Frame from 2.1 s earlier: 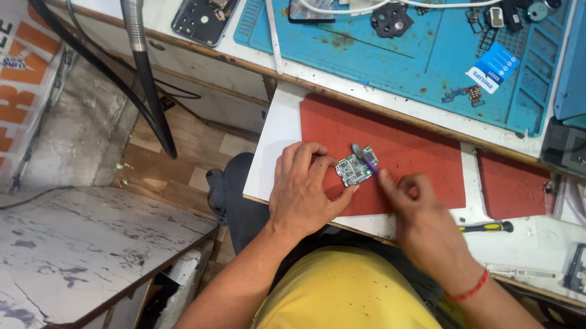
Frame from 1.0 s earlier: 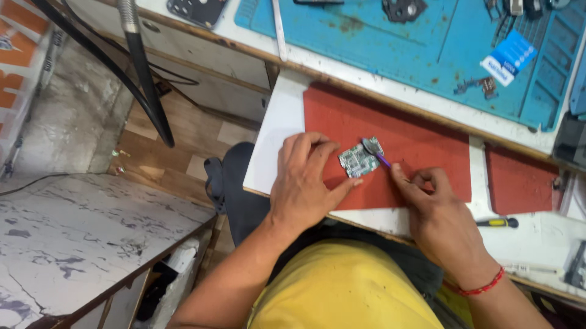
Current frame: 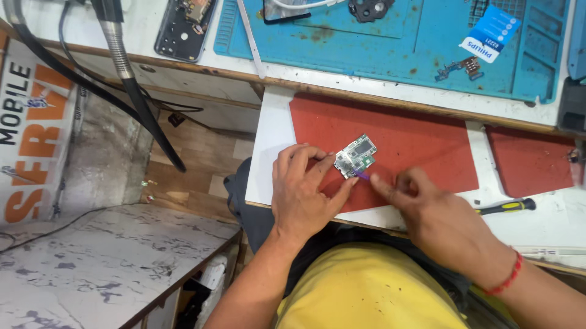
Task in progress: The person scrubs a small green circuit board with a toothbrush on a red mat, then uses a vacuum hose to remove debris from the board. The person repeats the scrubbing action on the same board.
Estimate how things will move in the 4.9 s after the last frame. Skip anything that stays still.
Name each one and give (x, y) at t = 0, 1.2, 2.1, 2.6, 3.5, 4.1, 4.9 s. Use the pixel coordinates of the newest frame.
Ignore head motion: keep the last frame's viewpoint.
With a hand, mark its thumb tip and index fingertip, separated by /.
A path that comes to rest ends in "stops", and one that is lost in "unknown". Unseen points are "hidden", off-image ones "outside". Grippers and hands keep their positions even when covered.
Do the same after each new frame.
purple toothbrush: (364, 177) (375, 155) (371, 154) (374, 166) (369, 169) (382, 145) (387, 166)
right hand: (413, 215)/(372, 177) (414, 194)/(387, 153) (409, 197)/(383, 159) (413, 202)/(379, 169) (401, 200)/(376, 172) (417, 180)/(393, 149) (416, 198)/(396, 166)

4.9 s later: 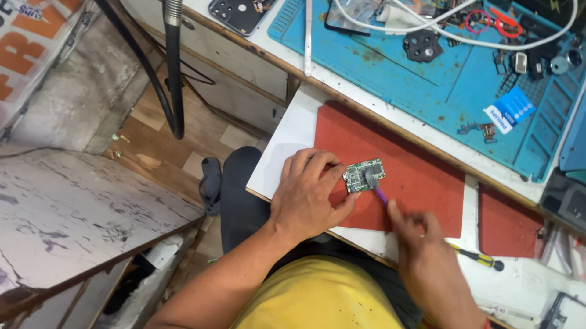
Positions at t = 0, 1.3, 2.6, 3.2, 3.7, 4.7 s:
purple toothbrush: (383, 198) (363, 190) (387, 180) (369, 199) (373, 181) (384, 185)
right hand: (400, 235)/(391, 201) (392, 234)/(373, 197) (407, 221)/(397, 185) (389, 247)/(376, 202) (388, 226)/(381, 188) (404, 230)/(394, 190)

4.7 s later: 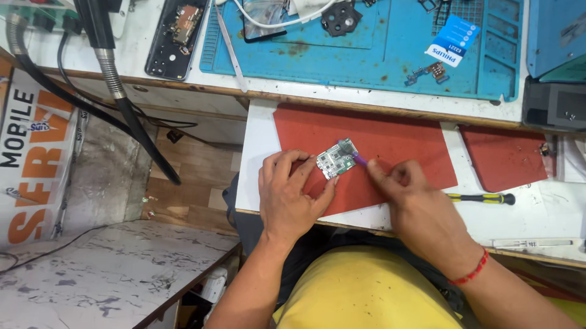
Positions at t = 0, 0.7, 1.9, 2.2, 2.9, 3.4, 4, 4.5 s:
purple toothbrush: (362, 160) (350, 177) (357, 156) (358, 165) (339, 181) (353, 177) (364, 156) (352, 177)
right hand: (398, 196)/(372, 161) (388, 211)/(357, 174) (388, 190)/(368, 154) (399, 205)/(367, 162) (389, 213)/(349, 178) (393, 211)/(361, 179) (397, 191)/(371, 159) (391, 205)/(362, 181)

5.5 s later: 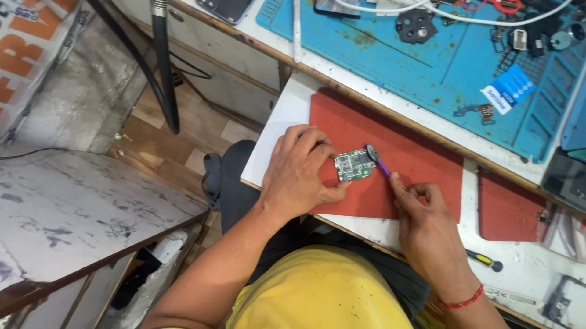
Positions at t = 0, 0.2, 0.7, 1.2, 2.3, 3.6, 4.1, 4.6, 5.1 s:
purple toothbrush: (385, 170) (379, 176) (376, 177) (373, 169) (379, 174) (367, 179) (366, 178) (364, 171) (364, 179)
right hand: (402, 206)/(393, 173) (397, 210)/(387, 178) (401, 217)/(385, 182) (396, 210)/(382, 178) (397, 211)/(385, 180) (389, 216)/(374, 184) (395, 215)/(373, 184) (391, 209)/(374, 178) (395, 215)/(371, 178)

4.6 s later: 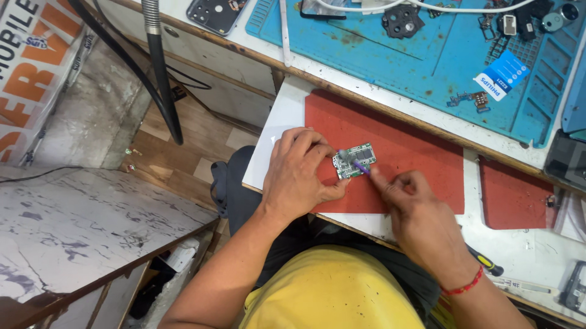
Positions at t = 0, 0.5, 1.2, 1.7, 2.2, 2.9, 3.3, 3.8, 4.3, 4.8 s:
purple toothbrush: (363, 169) (363, 177) (367, 170) (371, 188) (365, 178) (359, 180) (371, 174) (356, 170) (372, 168) (366, 176)
right hand: (393, 206)/(374, 175) (397, 211)/(370, 176) (401, 212)/(377, 173) (398, 221)/(380, 185) (394, 216)/(375, 182) (387, 215)/(369, 183) (401, 212)/(380, 173) (387, 213)/(363, 174) (404, 213)/(380, 169) (397, 217)/(374, 178)

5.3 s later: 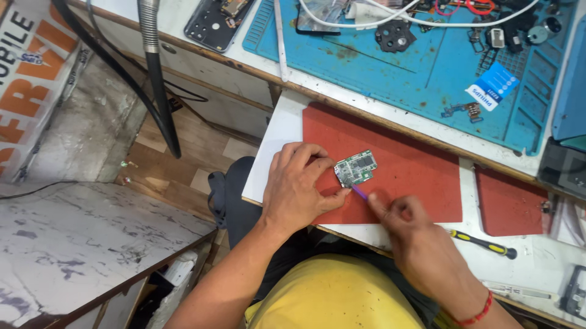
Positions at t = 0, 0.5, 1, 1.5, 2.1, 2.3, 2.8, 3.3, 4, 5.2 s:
purple toothbrush: (363, 195) (370, 181) (370, 176) (377, 191) (381, 171) (375, 180) (369, 180) (362, 190) (369, 200) (377, 174)
right hand: (394, 232)/(370, 197) (397, 217)/(376, 181) (403, 215)/(380, 180) (405, 234)/(387, 194) (404, 207)/(390, 173) (406, 219)/(384, 180) (402, 222)/(377, 185) (391, 225)/(370, 191) (400, 241)/(378, 200) (401, 214)/(385, 176)

